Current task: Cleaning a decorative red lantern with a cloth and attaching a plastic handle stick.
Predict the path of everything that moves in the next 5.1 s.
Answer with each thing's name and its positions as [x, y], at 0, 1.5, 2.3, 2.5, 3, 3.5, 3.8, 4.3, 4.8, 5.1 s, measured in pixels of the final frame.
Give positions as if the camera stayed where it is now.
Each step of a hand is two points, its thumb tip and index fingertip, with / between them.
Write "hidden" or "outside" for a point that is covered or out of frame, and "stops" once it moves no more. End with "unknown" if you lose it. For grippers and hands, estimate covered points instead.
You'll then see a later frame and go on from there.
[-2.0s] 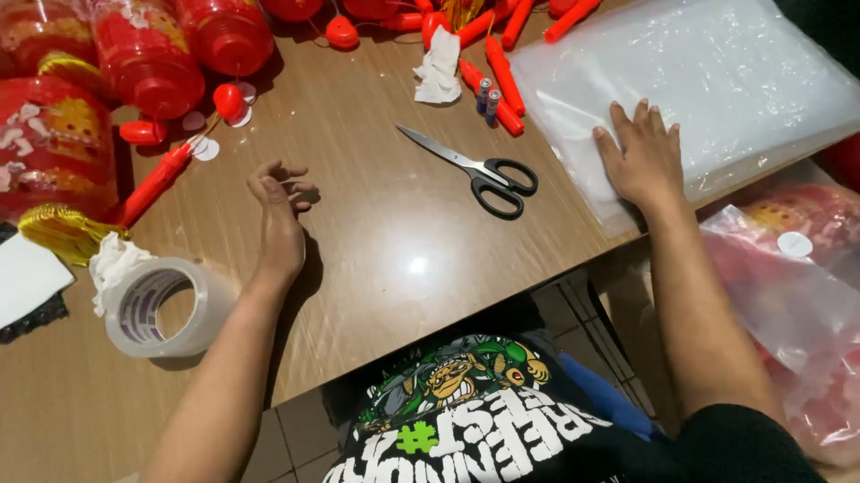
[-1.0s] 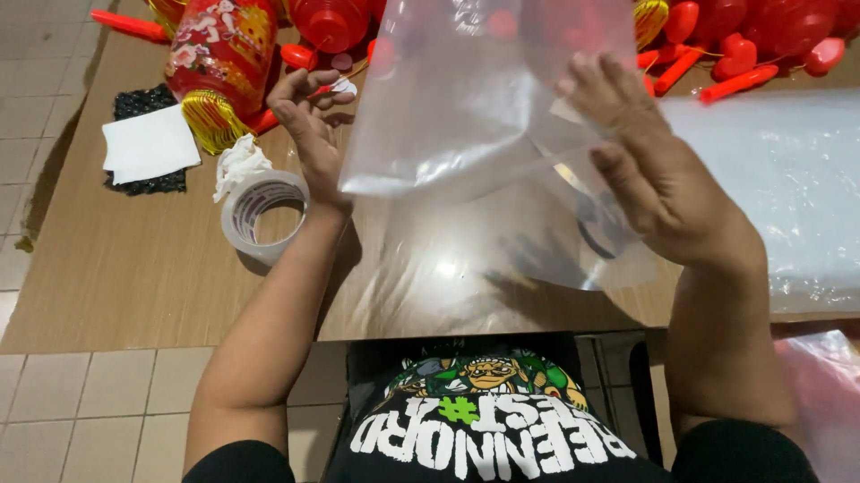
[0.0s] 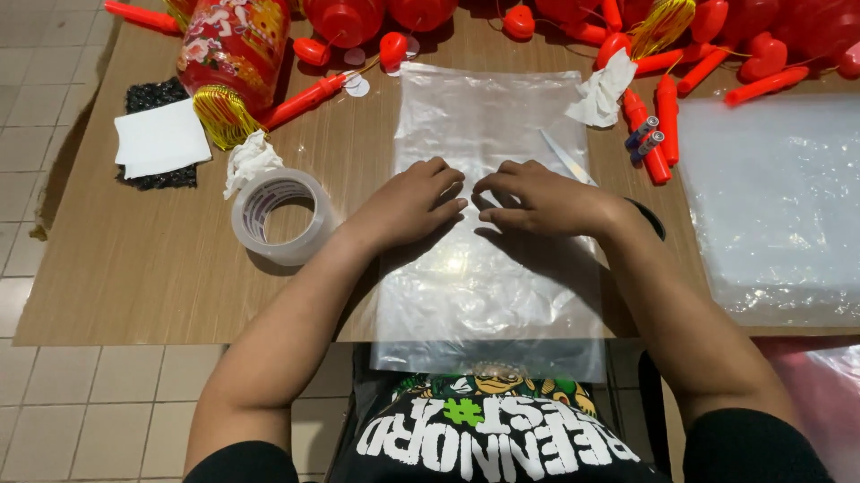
clear plastic bag: [490, 221] [469, 170] [455, 180] [456, 180] [477, 191] stops
red lantern with gold tassel and handle stick: [234, 43] [234, 43] [234, 43] [234, 43] [234, 43] [249, 48] [239, 36] [268, 41] [320, 48] [435, 82]
left hand: [459, 205]/[461, 185] [476, 323]/[520, 288] [483, 260]/[499, 248] [481, 225]/[487, 222] [438, 151]/[443, 135] [264, 47]/outside [253, 60]/[186, 15] unknown
right hand: [482, 218]/[476, 196] [435, 109]/[448, 81] [453, 92]/[467, 84] [467, 85]/[474, 79] [469, 87]/[483, 88] [467, 85]/[483, 92] [470, 79]/[483, 86] [476, 66]/[486, 74] [464, 102]/[538, 27] [503, 115]/[504, 84]

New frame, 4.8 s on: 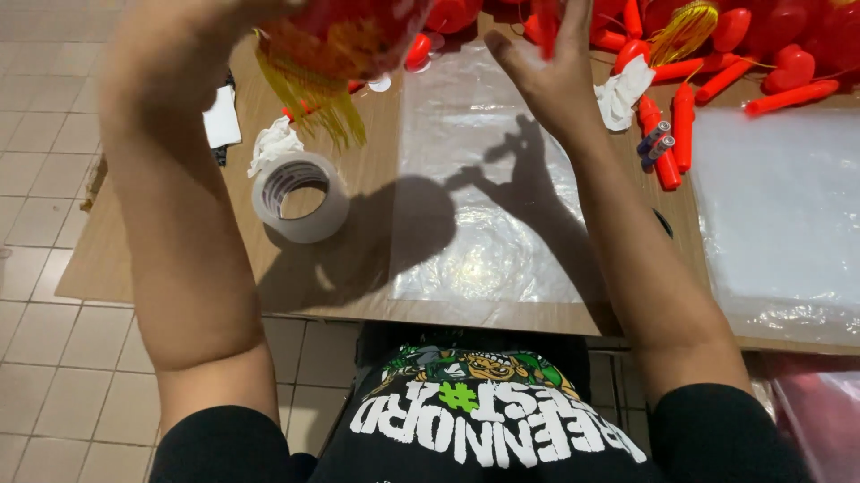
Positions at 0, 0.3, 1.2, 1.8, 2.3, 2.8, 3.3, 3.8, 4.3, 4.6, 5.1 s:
red lantern with gold tassel and handle stick: [347, 30] [455, 72] [496, 98] [494, 103] [495, 114] [479, 128] [487, 124] [484, 126] stops
crumpled white wiping tissue: [622, 94] [622, 94] [591, 82] [510, 102] [536, 71] [521, 71] [532, 72] [521, 75] [492, 95] [472, 108] [522, 83]
left hand: [319, 16]/outside [404, 79]/[416, 33] [459, 128]/[457, 112] [481, 149]/[455, 108] [484, 162]/[449, 94] [483, 175]/[446, 95] [481, 203]/[461, 110] [494, 207]/[482, 137] [485, 176]/[426, 93] [467, 138]/[435, 111] [439, 112]/[436, 128]
right hand: [481, 91]/[558, 21] [519, 106]/[522, 77] [597, 82]/[596, 75] [534, 104]/[527, 89] [536, 94]/[528, 52] [511, 103]/[503, 73] [533, 94]/[525, 63] [529, 91]/[521, 67] [505, 112]/[496, 85] [490, 130]/[482, 87] [528, 112]/[524, 84]

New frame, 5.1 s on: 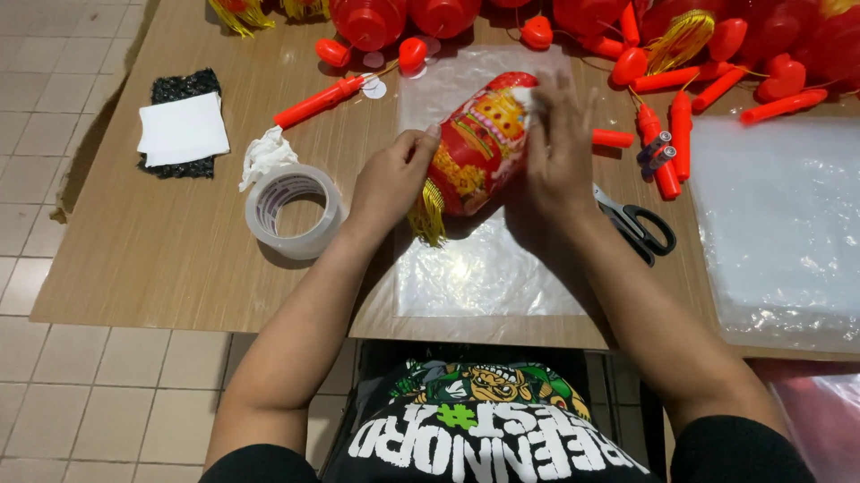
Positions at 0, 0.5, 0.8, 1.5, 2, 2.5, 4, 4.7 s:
red lantern with gold tassel and handle stick: [481, 144] [486, 115] [486, 112] [471, 116] [471, 120] [474, 127] [466, 127] [470, 134]
crumpled white wiping tissue: [524, 98] [470, 144] [469, 139] [484, 126] [447, 178] [531, 105] [523, 118] [520, 118]
left hand: [440, 127]/[433, 141] [460, 156]/[455, 113] [482, 203]/[451, 106] [463, 163]/[422, 107] [430, 130]/[417, 107] [426, 132]/[426, 126] [439, 132]/[426, 104] [409, 120]/[431, 120]
right hand: [530, 126]/[526, 99] [477, 160]/[468, 129] [477, 153]/[473, 129] [492, 149]/[492, 138] [460, 190]/[458, 178] [529, 125]/[530, 121] [529, 134]/[526, 126] [526, 134]/[526, 129]

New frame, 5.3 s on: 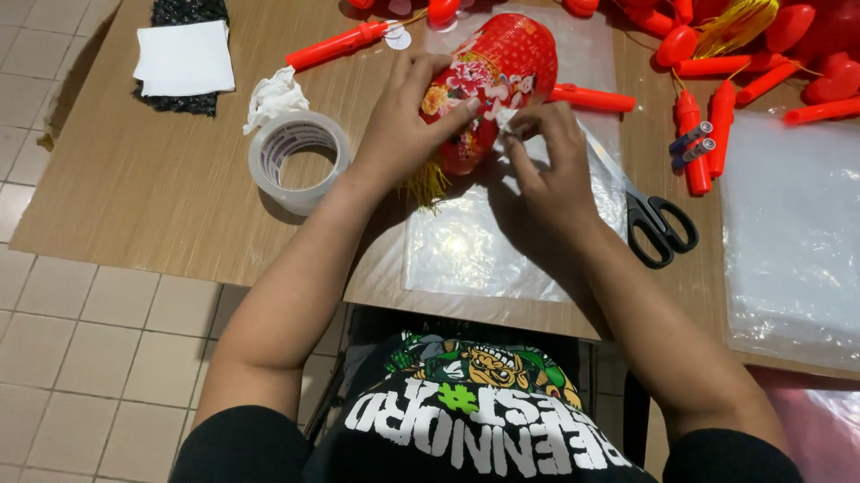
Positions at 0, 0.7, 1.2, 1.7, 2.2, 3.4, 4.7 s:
red lantern with gold tassel and handle stick: [486, 89] [495, 109] [484, 98] [494, 107] [486, 106] [485, 117] [516, 110]
crumpled white wiping tissue: [507, 121] [498, 124] [495, 132] [558, 94] [476, 166] [563, 91] [584, 70]
left hand: [473, 106]/[453, 68] [440, 80]/[459, 74] [421, 79]/[441, 56] [467, 99]/[457, 76] [430, 78]/[450, 67] [471, 115]/[452, 86] [482, 179]/[498, 96]
right hand: [515, 139]/[514, 132] [510, 144]/[512, 139] [504, 156]/[505, 148] [555, 108]/[561, 107] [481, 172]/[486, 166] [559, 103]/[567, 99] [598, 85]/[595, 74]

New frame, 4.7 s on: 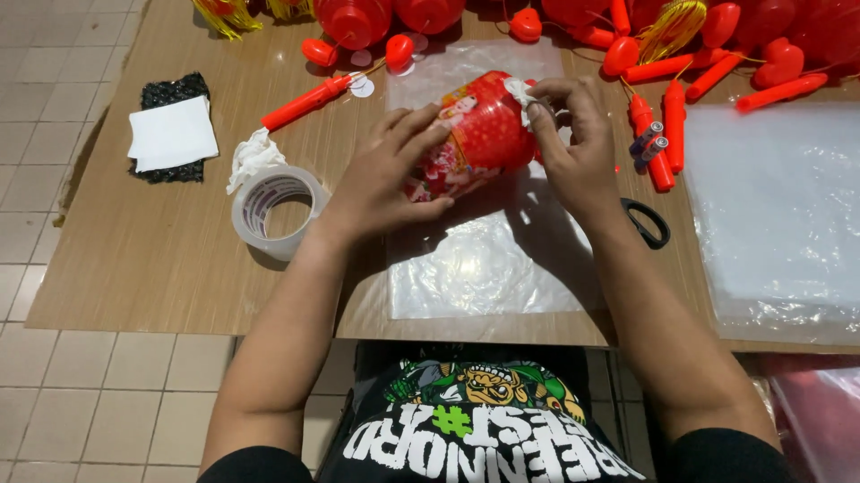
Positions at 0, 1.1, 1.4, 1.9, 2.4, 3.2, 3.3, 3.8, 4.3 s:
red lantern with gold tassel and handle stick: [468, 137] [477, 154] [468, 136] [463, 126] [473, 129] [467, 133] [473, 145] [447, 105] [469, 114]
crumpled white wiping tissue: [520, 94] [544, 101] [546, 96] [550, 85] [562, 76] [536, 92] [543, 89] [520, 108] [559, 83]
left hand: [448, 204]/[448, 127] [457, 205]/[440, 116] [454, 166]/[421, 106] [453, 155]/[415, 102] [456, 183]/[430, 99] [463, 195]/[454, 118] [468, 200]/[465, 127] [444, 166]/[416, 90] [456, 187]/[423, 90]
right hand: [535, 105]/[531, 96] [556, 111]/[551, 101] [567, 99]/[558, 87] [551, 91]/[560, 86] [553, 96]/[556, 84] [546, 99]/[544, 91] [549, 93]/[548, 88] [522, 115]/[524, 103] [546, 101]/[546, 86]

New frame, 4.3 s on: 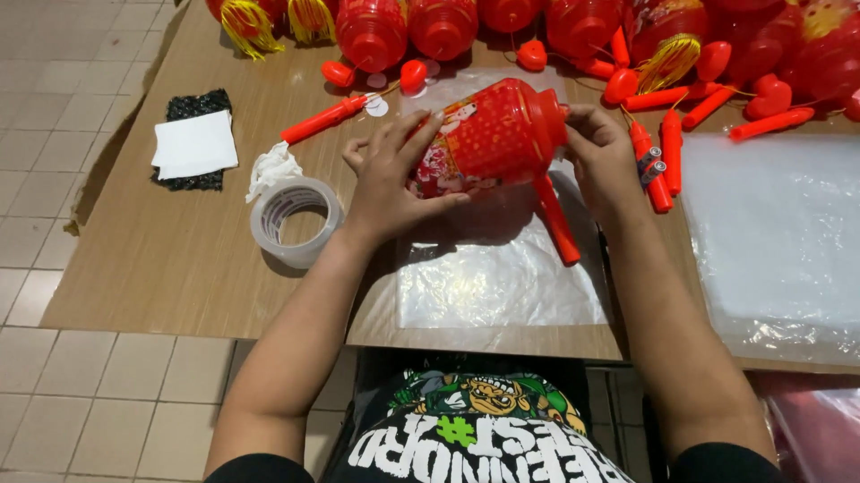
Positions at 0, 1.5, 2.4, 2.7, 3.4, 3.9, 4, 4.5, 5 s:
red lantern with gold tassel and handle stick: [481, 138] [458, 141] [480, 125] [449, 113] [481, 161] [500, 168] [502, 167] [462, 107] [461, 110]
crumpled white wiping tissue: [564, 113] [531, 125] [521, 145] [518, 151] [549, 120] [570, 113] [572, 113] [522, 168] [585, 117]
left hand: [466, 206]/[439, 115] [458, 196]/[450, 126] [467, 192]/[424, 106] [449, 167]/[402, 97] [472, 214]/[480, 146] [464, 218]/[479, 159] [468, 220]/[475, 156] [461, 172]/[413, 107] [456, 173]/[412, 100]
right hand: [551, 128]/[552, 115] [534, 141]/[532, 131] [530, 141]/[527, 125] [527, 145]/[522, 137] [552, 126]/[550, 111] [581, 115]/[571, 107] [585, 119]/[573, 112] [537, 175]/[541, 163] [591, 115]/[604, 101]

